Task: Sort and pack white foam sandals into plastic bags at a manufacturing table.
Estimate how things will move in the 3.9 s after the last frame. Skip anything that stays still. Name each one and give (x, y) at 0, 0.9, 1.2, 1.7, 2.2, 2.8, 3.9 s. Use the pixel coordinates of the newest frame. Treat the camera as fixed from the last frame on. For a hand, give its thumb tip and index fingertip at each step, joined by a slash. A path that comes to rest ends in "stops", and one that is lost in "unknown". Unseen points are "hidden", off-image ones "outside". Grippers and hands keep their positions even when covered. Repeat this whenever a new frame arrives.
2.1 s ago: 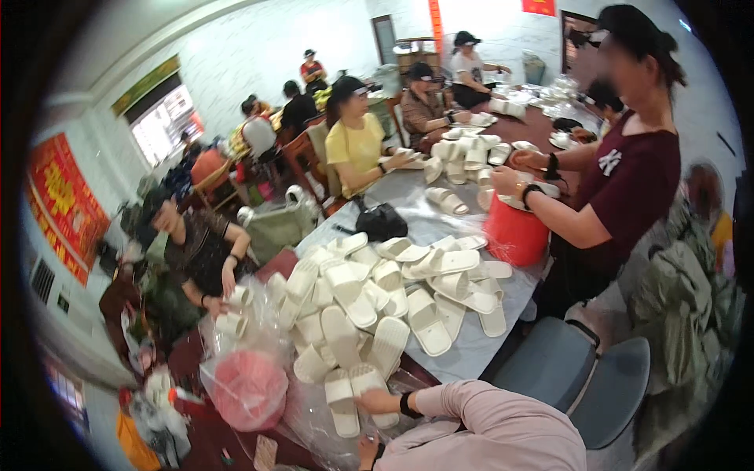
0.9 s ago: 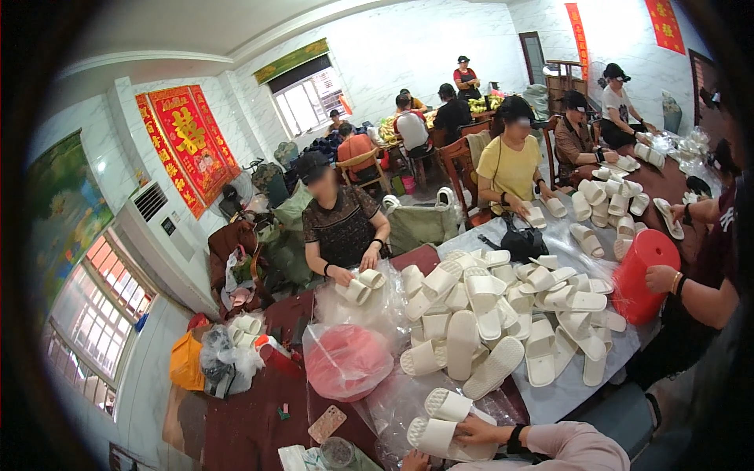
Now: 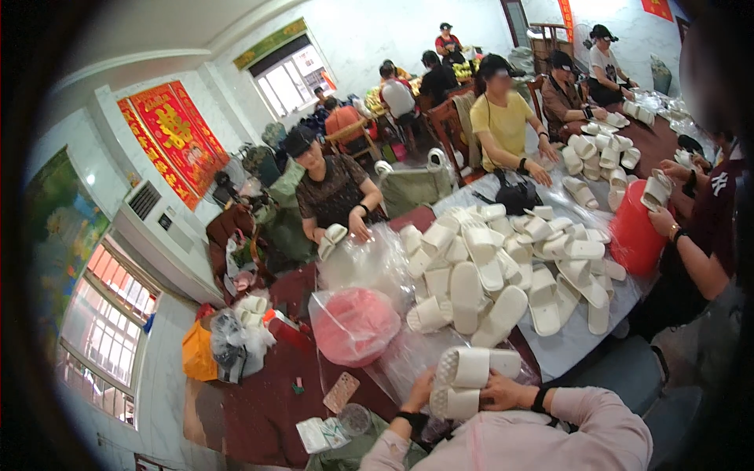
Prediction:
pair of white foam sandals: (471, 382) (497, 371) (506, 363) (503, 360) (470, 342) (451, 345) (427, 426)
clear plastic bag: (415, 367) (420, 358) (424, 357) (434, 354) (436, 333) (431, 331) (420, 442)
left hand: (439, 381)/(438, 368) (446, 349)/(451, 343) (456, 355)/(459, 348) (488, 364)/(477, 340) (496, 381)/(501, 359) (428, 379)/(401, 372) (440, 441)/(435, 435)
right hand: (480, 408)/(468, 399) (502, 385)/(491, 377) (501, 369)/(499, 362) (484, 382)/(484, 376) (477, 374)/(470, 361) (453, 394)/(443, 379) (454, 427)/(437, 420)

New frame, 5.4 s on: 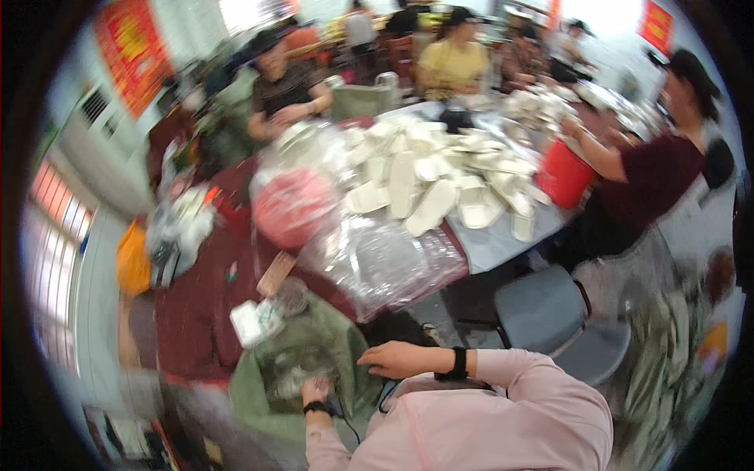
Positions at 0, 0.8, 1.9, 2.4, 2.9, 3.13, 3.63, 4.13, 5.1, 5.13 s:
left hand: (316, 379)/(317, 380) (305, 322)/(299, 320) (347, 297)/(339, 298) (388, 299)/(388, 282) (390, 294)/(396, 286) (374, 262)/(372, 252) (371, 232)/(359, 220) (364, 231)/(352, 218) (401, 289)/(395, 271) (400, 289)/(395, 271)
right hand: (374, 373)/(362, 363) (386, 330)/(377, 321) (410, 280)/(399, 266) (418, 291)/(409, 277) (410, 287)/(400, 279) (418, 284)/(406, 275) (419, 279)/(404, 269) (414, 279)/(400, 267) (421, 244)/(420, 238) (418, 236)/(416, 230)

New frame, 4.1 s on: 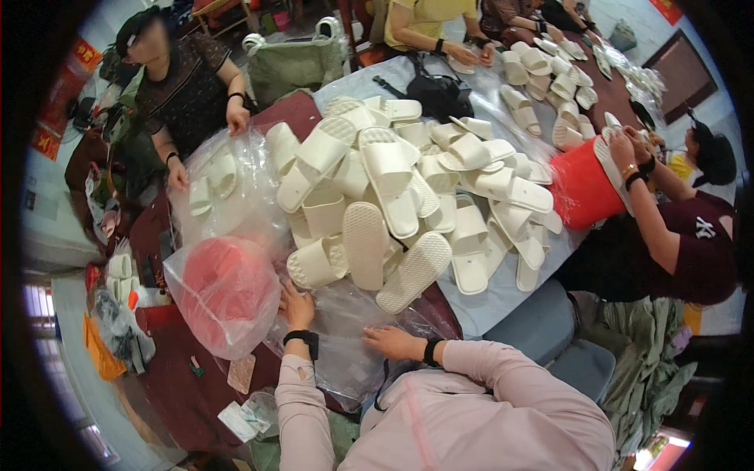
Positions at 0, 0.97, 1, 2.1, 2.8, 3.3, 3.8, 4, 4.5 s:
left hand: (308, 294)/(288, 279) (370, 358)/(359, 339) (369, 357)/(359, 338) (366, 349)/(354, 327) (369, 353)/(357, 330) stops
right hand: (383, 350)/(365, 339) (387, 328)/(384, 317) (382, 334)/(378, 322) unknown

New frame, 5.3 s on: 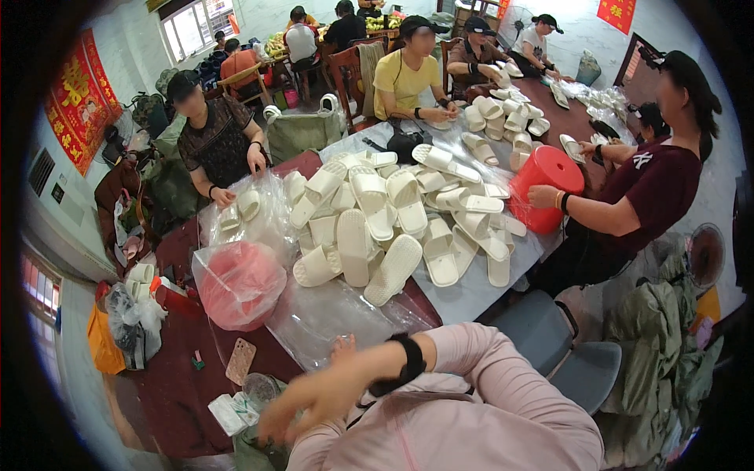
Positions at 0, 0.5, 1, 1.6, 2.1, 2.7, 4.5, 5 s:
white foam sandal: (394, 270) (394, 270) (394, 270) (388, 272) (349, 279) (353, 305) (373, 335) (377, 350)
white foam sandal: (353, 247) (353, 247) (353, 247) (353, 247) (353, 247) (329, 276) (354, 313) (353, 327)
right hand: (296, 437)/(272, 437) (404, 277)/(401, 281) (426, 264)/(407, 274) (400, 262)/(390, 266) (351, 269)/(353, 264) (352, 280)/(348, 281) (389, 319)/(380, 316) (385, 318)/(375, 315)

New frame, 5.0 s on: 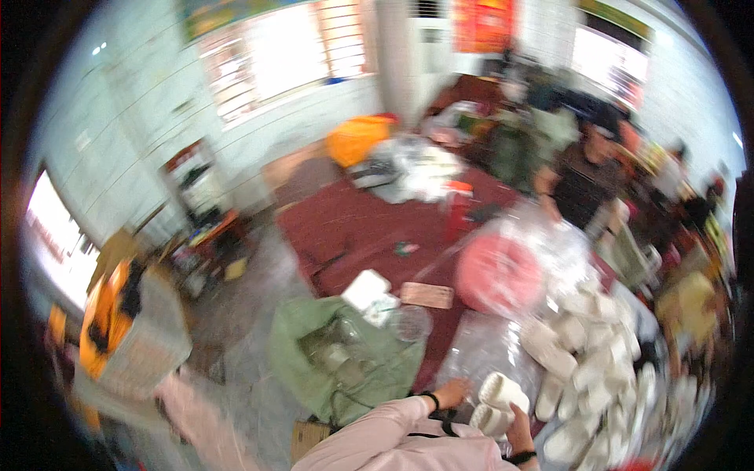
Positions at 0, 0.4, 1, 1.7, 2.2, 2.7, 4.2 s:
white foam sandal: (489, 420) (498, 443) (489, 434) (504, 405) (527, 394) (525, 386) (505, 386)
white foam sandal: (504, 393) (534, 417) (530, 428) (561, 415) (587, 407) (588, 407) (550, 400)
clear plastic bag: (485, 353) (499, 360) (498, 364) (516, 374) (547, 372) (541, 376) (504, 389)
left hand: (464, 397)/(471, 391) (491, 396)/(498, 390) (489, 406)/(503, 398) (502, 419)/(519, 413) (517, 389)/(519, 355) (518, 383)/(521, 377) (488, 356)/(493, 360)
right hand: (509, 413)/(509, 403) (521, 422)/(514, 427) (513, 417)/(506, 422) (529, 402)/(517, 396) (544, 405)/(539, 393) (552, 396)/(545, 383) (502, 411)/(525, 395)

